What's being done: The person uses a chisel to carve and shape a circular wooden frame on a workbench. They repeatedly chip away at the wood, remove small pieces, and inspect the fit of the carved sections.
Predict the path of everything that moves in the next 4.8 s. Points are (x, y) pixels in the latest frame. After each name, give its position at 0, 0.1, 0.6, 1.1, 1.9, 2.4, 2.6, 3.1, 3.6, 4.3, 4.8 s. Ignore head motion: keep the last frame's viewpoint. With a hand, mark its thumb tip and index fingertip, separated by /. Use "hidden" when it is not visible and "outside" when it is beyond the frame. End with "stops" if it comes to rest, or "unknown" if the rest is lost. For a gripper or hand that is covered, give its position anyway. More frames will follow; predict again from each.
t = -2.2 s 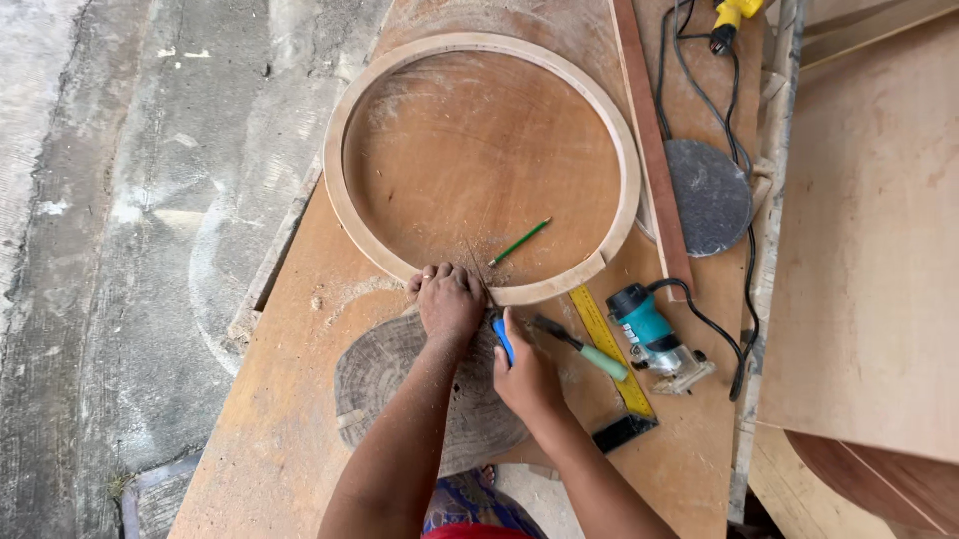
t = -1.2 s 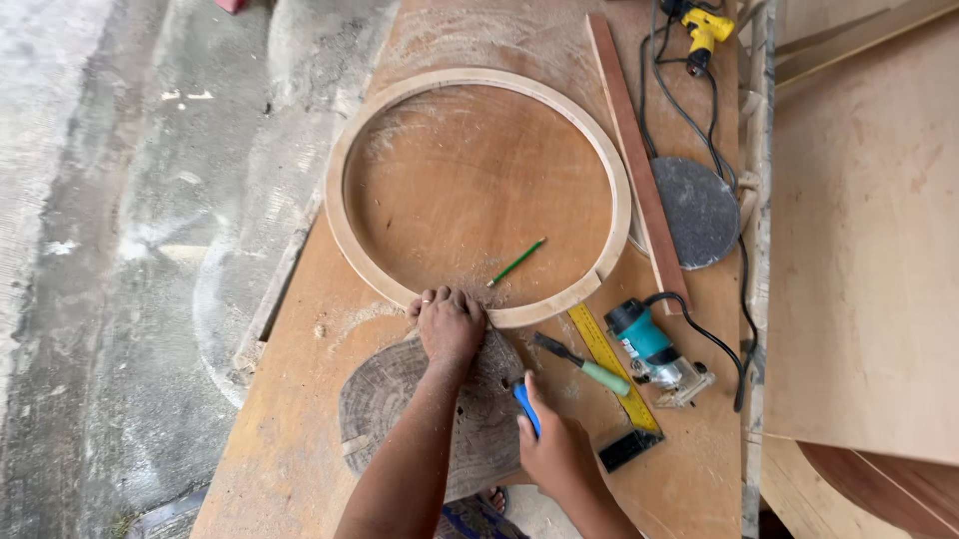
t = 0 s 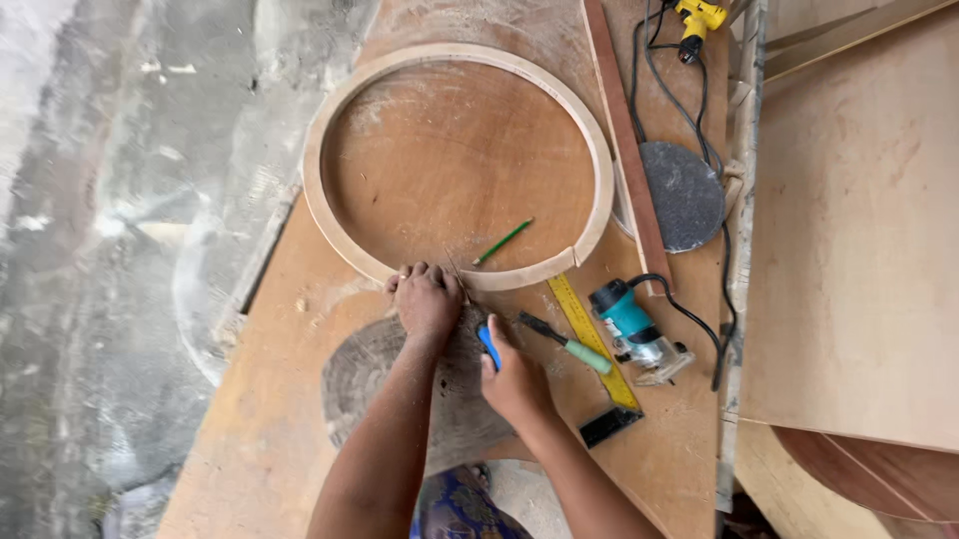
circular wooden frame: (457, 52) (458, 51) (484, 53) (471, 57) (465, 55) (442, 50) (438, 43) outside (117, 223) outside outside
blue-handled hand saw: (485, 334) (496, 354) (632, 430) (609, 436) (602, 371) (556, 357) (559, 367) stops
left hand: (444, 276)/(441, 286) (445, 276)/(441, 284) (458, 270)/(451, 287) (474, 299)/(468, 296) (351, 266)/(346, 265) (372, 274)/(369, 276) (366, 276)/(354, 271) (328, 264)/(319, 255) (313, 351)/(292, 339) (288, 426)/(261, 424) (288, 437)/(256, 436)
right hand: (486, 360)/(493, 315) (496, 379)/(504, 333) (639, 469)/(653, 445) (620, 469)/(635, 441) (612, 413)/(619, 374) (547, 390)/(549, 373) (563, 294)/(594, 274) (541, 240)/(553, 227) (552, 268)/(563, 248) (524, 331)/(553, 297) (524, 338)/(544, 312)

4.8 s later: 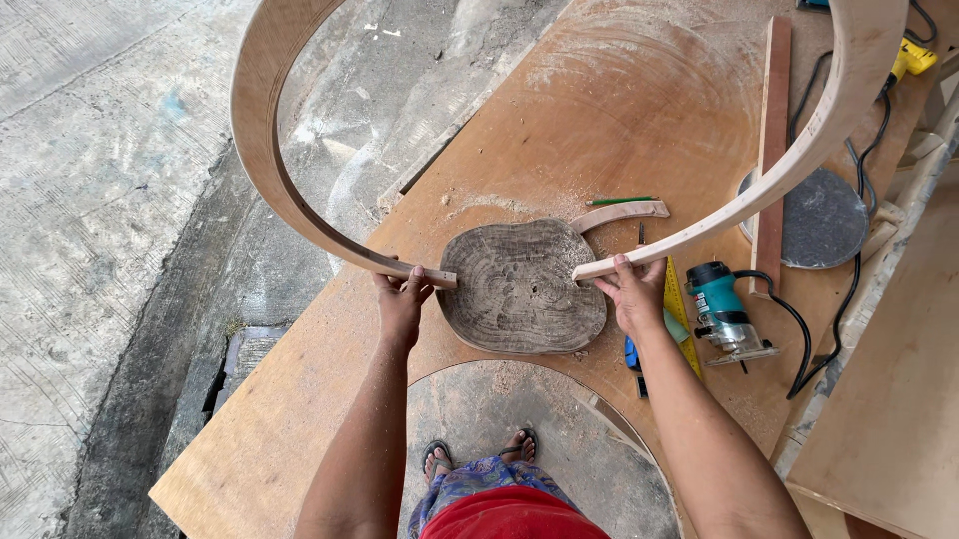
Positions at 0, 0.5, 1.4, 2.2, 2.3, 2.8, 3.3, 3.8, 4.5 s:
circular wooden frame: (258, 135) (263, 141) (450, 40) (287, 85) (290, 86) (291, 91) (274, 91) (254, 100) (253, 92)
left hand: (417, 264)/(393, 260) (426, 270)/(395, 266) (427, 273)/(398, 271) (428, 274)/(397, 270) (429, 275)/(398, 271) (431, 272)/(402, 267) (439, 274)/(421, 279) (440, 272)/(421, 278) (439, 266)/(421, 266)
right hand: (619, 252)/(643, 242) (624, 258)/(645, 249) (584, 264)/(608, 256) stops

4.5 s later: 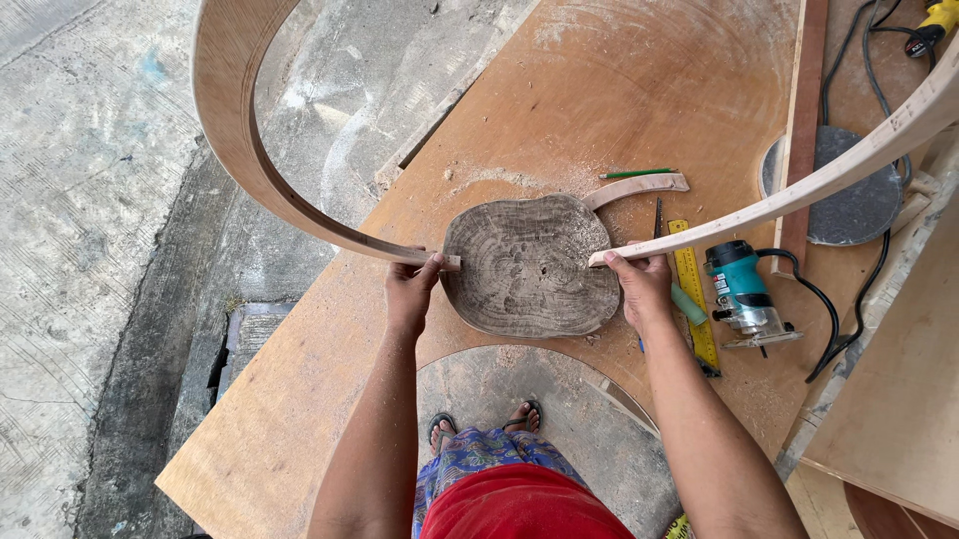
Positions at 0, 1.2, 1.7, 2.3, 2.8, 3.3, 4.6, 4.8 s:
circular wooden frame: (232, 60) (307, 28) (580, 44) outside (634, 18) outside outside outside
right hand: (601, 249)/(628, 238) (603, 253)/(628, 242) (600, 257)/(627, 245) (618, 246)/(629, 243) (617, 253)/(631, 247) (610, 257)/(624, 252) (640, 251)/(651, 246) (614, 257)/(628, 253)

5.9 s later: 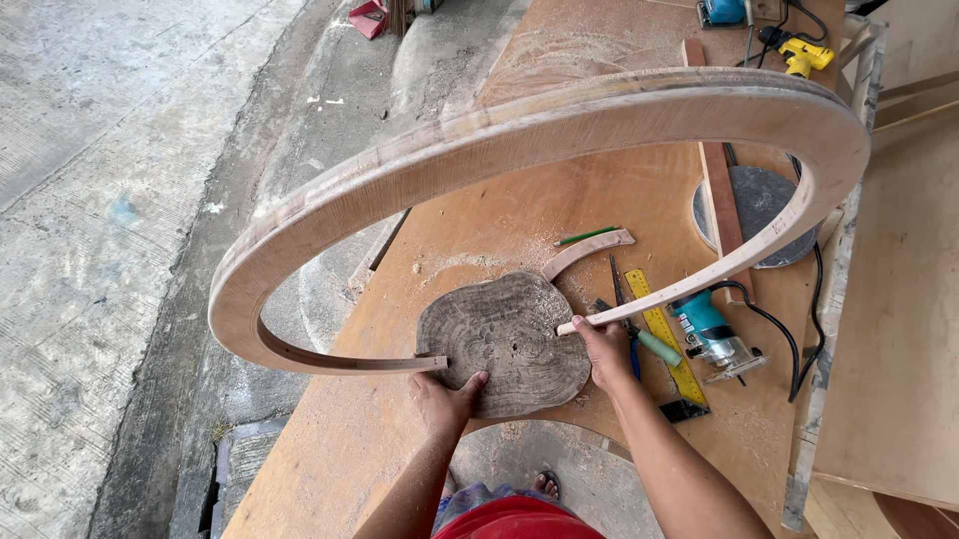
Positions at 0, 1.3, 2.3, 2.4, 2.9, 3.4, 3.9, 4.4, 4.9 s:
circular wooden frame: (547, 123) (520, 92) (503, 95) (500, 101) (605, 100) (542, 103) (313, 49) (208, 141) (421, 118)
left hand: (485, 378)/(422, 367) (479, 366)/(426, 363) (578, 384)/(531, 341) (600, 372)/(558, 323) (601, 376)/(549, 324) (599, 377)/(548, 325) (554, 380)/(552, 378) (526, 335)/(523, 339) (519, 328)/(516, 337)
right hand: (571, 316)/(584, 317) (590, 303)/(594, 311) (585, 323)/(584, 322) (585, 330)/(587, 328) (589, 337)/(590, 329) (628, 325)/(630, 322) (597, 337)/(602, 328) (537, 324)/(537, 318) (535, 316)/(522, 311)

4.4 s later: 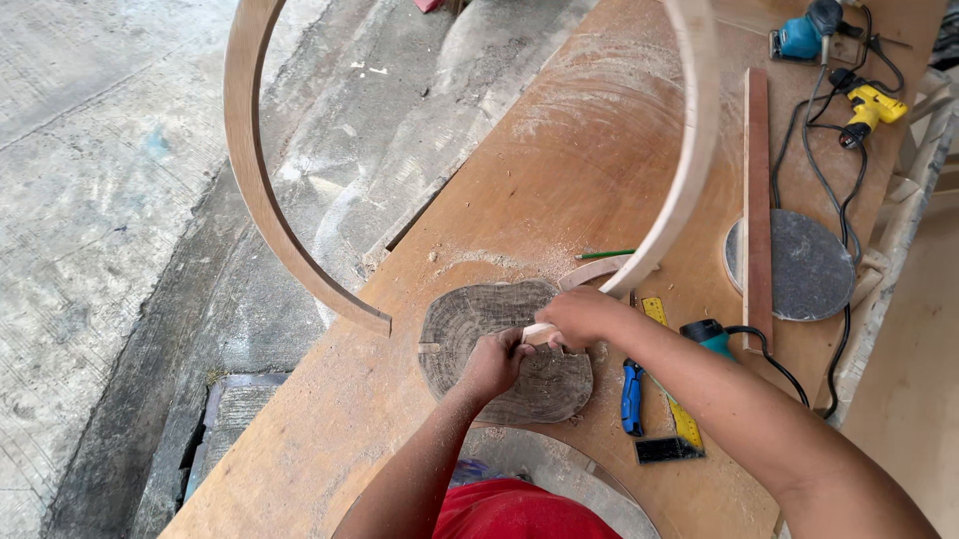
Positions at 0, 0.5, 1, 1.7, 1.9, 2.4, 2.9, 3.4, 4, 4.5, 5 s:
circular wooden frame: (244, 97) (463, 106) (458, 102) (427, 109) (406, 117) (372, 182) (431, 167) (404, 183) (360, 209) (360, 201) (350, 207)
blue-handled hand saw: (632, 374) (632, 374) (632, 374) (632, 374) (632, 374) (632, 374) (638, 356) (624, 347) (576, 366) (563, 368) (538, 375)
left hand: (531, 347)/(527, 350) (524, 337)/(520, 346) (457, 313)/(455, 304) (395, 344)/(407, 328) (434, 357)/(442, 338) (522, 422)/(500, 399) (553, 395)/(529, 395) (602, 272)/(572, 247) (557, 298)/(537, 288) (562, 297)/(570, 291) (560, 305)/(566, 293)
right hand: (545, 339)/(546, 332) (544, 329)/(531, 321) (546, 292)/(538, 270) (563, 276)/(584, 277) (588, 257)/(602, 259) (624, 327)/(624, 320) (631, 359)/(644, 350) (622, 350)/(635, 332) (575, 373)/(582, 349) (557, 378)/(573, 350) (532, 381)/(547, 352)

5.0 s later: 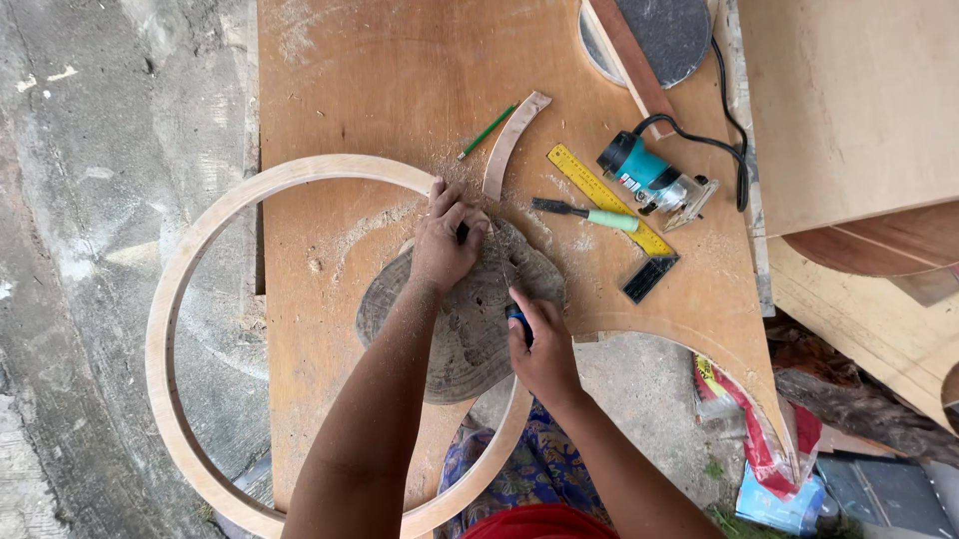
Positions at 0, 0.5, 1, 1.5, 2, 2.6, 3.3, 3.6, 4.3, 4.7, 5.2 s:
circular wooden frame: (165, 299) (156, 298) (151, 296) (147, 298) (144, 306) (145, 306) (153, 315) (152, 314) (154, 315) (151, 311) (179, 325)
blue-handled hand saw: (515, 313) (498, 323) (482, 298) (477, 295) (468, 302) (461, 254) (465, 268) (478, 308) (468, 240) (479, 247) (488, 239)
left hand: (484, 225)/(481, 209) (488, 228)/(482, 211) (490, 228)/(481, 211) (487, 227)/(469, 207) (487, 228)/(471, 207) (487, 227)/(472, 206) (487, 224)/(470, 204) (485, 224)/(469, 208) (486, 226)/(471, 207) (486, 224)/(472, 204) (471, 202)/(458, 182)
right hand: (515, 322)/(509, 287) (522, 337)/(515, 301) (516, 321)/(506, 284) (518, 323)/(506, 289) (520, 326)/(510, 292) (507, 277)/(498, 244) (510, 290)/(514, 244) (524, 341)/(529, 298) (509, 274)/(506, 237) (516, 284)/(510, 247) (517, 278)/(511, 237)

